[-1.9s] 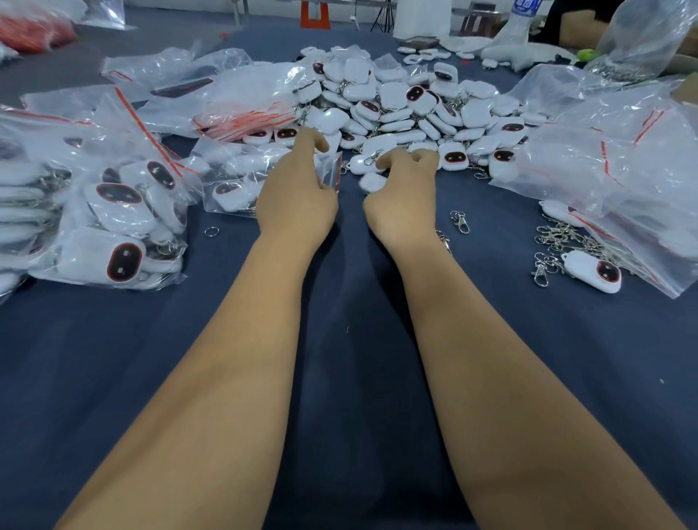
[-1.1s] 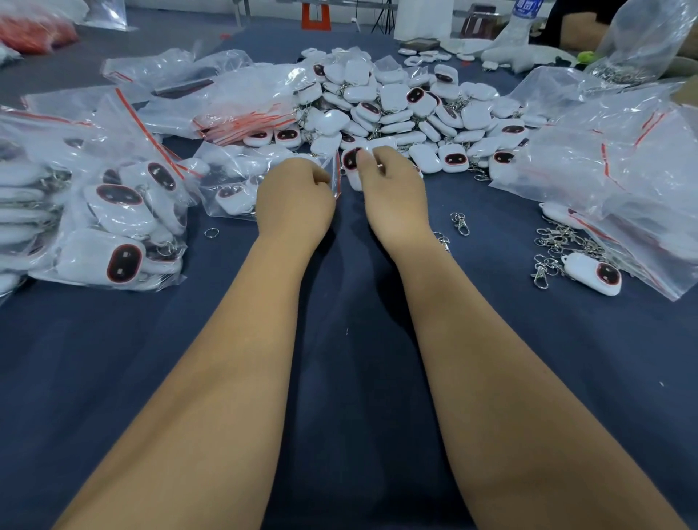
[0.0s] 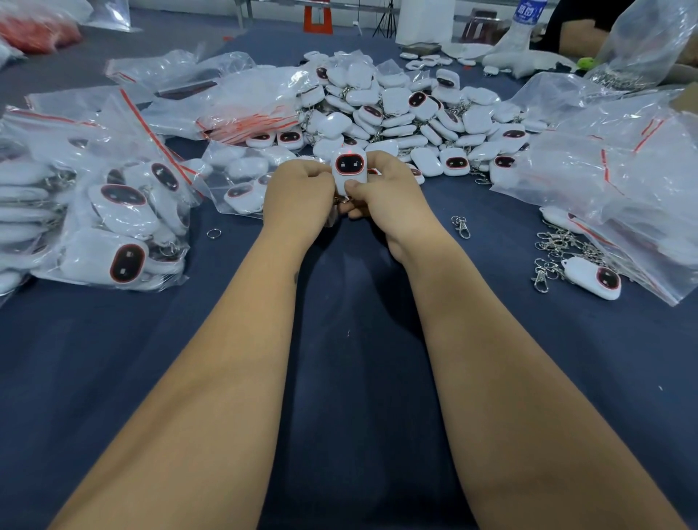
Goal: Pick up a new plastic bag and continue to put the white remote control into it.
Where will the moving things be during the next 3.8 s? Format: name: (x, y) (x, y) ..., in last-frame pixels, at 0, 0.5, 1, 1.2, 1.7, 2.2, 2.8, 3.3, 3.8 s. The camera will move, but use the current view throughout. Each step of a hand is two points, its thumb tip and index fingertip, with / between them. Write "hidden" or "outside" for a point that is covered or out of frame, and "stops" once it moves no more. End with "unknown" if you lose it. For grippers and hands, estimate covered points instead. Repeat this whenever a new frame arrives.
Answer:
clear zip bag of remotes: (245, 181) (247, 180) (248, 179) (247, 179) (247, 177) (300, 189) (243, 180) (233, 176) (239, 178)
white remote control: (350, 173) (352, 172) (352, 172) (352, 172) (349, 171) (361, 169) (367, 155) (342, 164) hidden
left hand: (321, 193)/(338, 203) (334, 181)/(342, 191) (347, 165)/(345, 179) (349, 160)/(346, 177) (345, 166)/(335, 180) (237, 146)/(262, 140) (321, 182)/(329, 160) (320, 160)/(330, 139) (332, 168)/(343, 156)
right hand: (350, 187)/(346, 166) (357, 170)/(345, 157) (355, 167)/(343, 159) (354, 169)/(341, 159) (353, 170)/(339, 156) (363, 166)/(359, 161) (359, 168)/(368, 144) (331, 178)/(347, 156) (350, 200)/(322, 192)

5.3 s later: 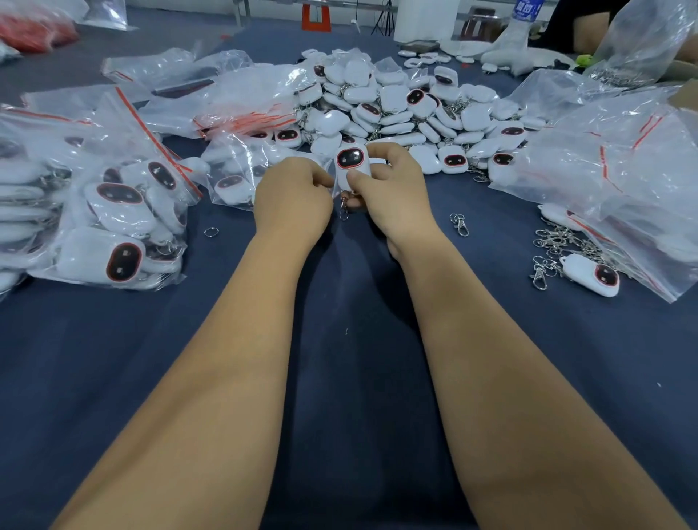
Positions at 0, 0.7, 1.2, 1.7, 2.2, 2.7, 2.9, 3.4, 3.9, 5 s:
white remote control: (352, 166) (350, 173) (347, 171) (348, 175) (349, 175) (348, 173) (349, 173) (347, 172) (370, 156) hidden
left hand: (308, 189)/(331, 175) (344, 170)/(349, 191) (338, 167)/(343, 187) (344, 168)/(348, 183) (338, 164)/(343, 177) (339, 164)/(345, 181) (341, 171)/(344, 187) (341, 158)/(342, 172) (325, 178)/(332, 169) (335, 160)/(337, 166)
right hand: (353, 177)/(358, 157) (348, 184)/(347, 167) (346, 185)/(339, 158) (353, 174)/(343, 162) (349, 172)/(337, 162) (352, 174)/(336, 163) (354, 173)/(342, 163) (353, 179)/(338, 164) (374, 163)/(372, 154) (352, 185)/(328, 181)

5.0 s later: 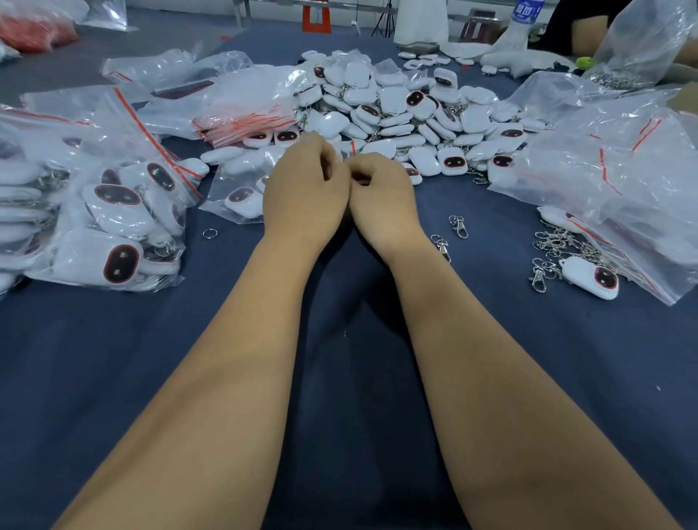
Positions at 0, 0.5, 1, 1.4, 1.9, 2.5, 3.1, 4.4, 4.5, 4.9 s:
clear zip bag of remotes: (243, 186) (260, 119) (240, 188) (228, 188) (230, 191) (235, 190) stops
white remote control: (412, 174) (412, 174) (374, 182) (359, 188) (352, 188) (355, 164) (350, 175) stops
left hand: (334, 161)/(336, 167) (225, 101)/(232, 100) (317, 189)/(322, 168) (300, 181)/(304, 153) (318, 182)/(324, 166) (323, 175)/(331, 148) (337, 167)/(346, 147) (346, 167)/(358, 155) stops
right hand: (351, 187)/(326, 182) (399, 187)/(414, 138) (391, 182)/(382, 181) (388, 194)/(363, 158) (353, 185)/(361, 189) (358, 168)/(366, 155) (344, 189)/(344, 170) (353, 176)/(340, 170) stops

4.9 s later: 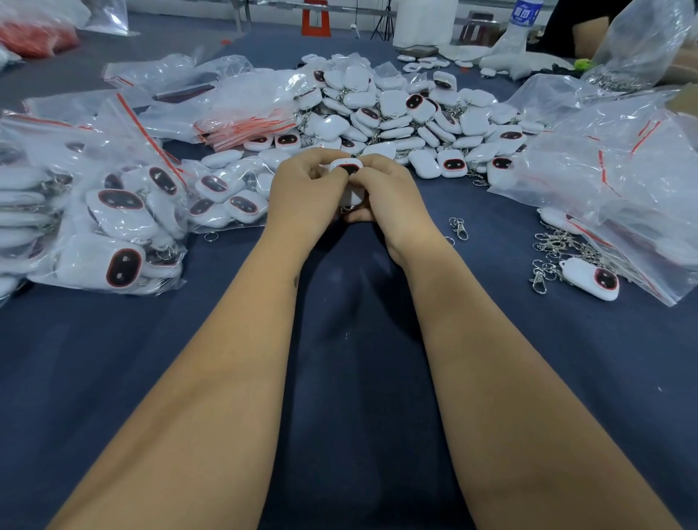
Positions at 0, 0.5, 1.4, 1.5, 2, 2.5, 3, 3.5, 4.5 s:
white remote control: (349, 180) (379, 168) (366, 154) (367, 154) (384, 142) (350, 165) hidden hidden hidden
left hand: (343, 168)/(356, 157) (333, 189)/(328, 168) (324, 166)/(327, 178) (317, 161)/(324, 171) (343, 180)/(335, 155) (321, 165)/(328, 137) (309, 162)/(324, 149) (313, 148)/(319, 120) (280, 167)/(299, 154)
right hand: (349, 180)/(338, 174) (374, 177)/(378, 164) (354, 165)/(361, 148) (355, 163)/(363, 147) (374, 146)/(376, 140) (340, 175)/(351, 167) (346, 190)/(321, 173) (347, 198)/(322, 166) (348, 133)/(364, 107)

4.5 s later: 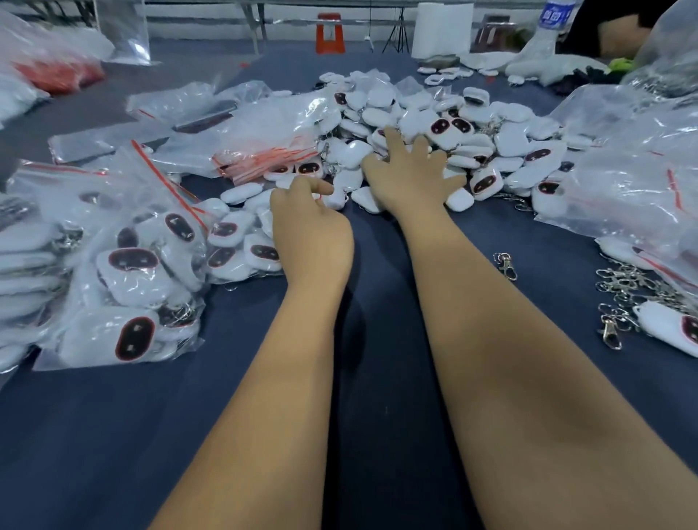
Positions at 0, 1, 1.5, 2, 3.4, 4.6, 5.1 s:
clear zip bag of remotes: (249, 238) (245, 239) (248, 241) (254, 240) (254, 240) (262, 245) (258, 244)
white remote control: (366, 199) (361, 225) (373, 203) (375, 212) (376, 206) (412, 179) (419, 173)
left hand: (302, 203)/(322, 187) (320, 235)/(343, 214) (342, 188)/(358, 193) (358, 190)/(373, 170) (366, 202)/(390, 173) (369, 220)/(359, 237) (353, 225)/(352, 234)
right hand: (373, 158)/(389, 129) (357, 232)/(365, 198) (394, 181)/(372, 204) (392, 181)/(360, 198) (376, 198)/(366, 189) (400, 194)/(415, 174) (402, 177)/(417, 161)

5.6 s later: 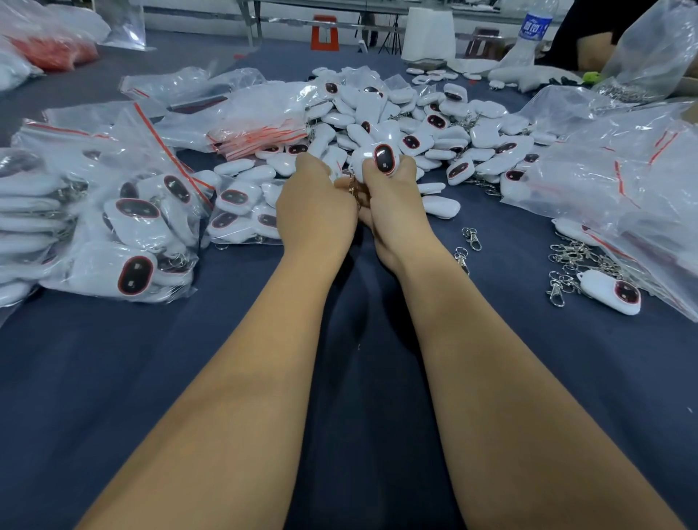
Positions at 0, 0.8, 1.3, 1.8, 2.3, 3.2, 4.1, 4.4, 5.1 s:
clear zip bag of remotes: (249, 210) (257, 208) (260, 208) (301, 200) (265, 212) (246, 207) stops
white remote control: hidden hidden hidden hidden hidden (372, 172) (357, 182) stops
left hand: (329, 186)/(323, 173) (369, 163)/(357, 157) (353, 146)/(354, 144) (236, 128)/(253, 116) (338, 155)/(345, 153) (356, 182)/(378, 169) (358, 201)/(369, 153) (362, 206)/(372, 163) (362, 208)/(374, 164)
right hand: (365, 164)/(372, 161) (363, 182)/(359, 189) (361, 182)/(350, 184) (352, 170)/(336, 202) (422, 188)/(406, 171) (365, 171)/(372, 162) (368, 179)/(356, 163) (374, 183)/(359, 167) (370, 184)/(359, 171)

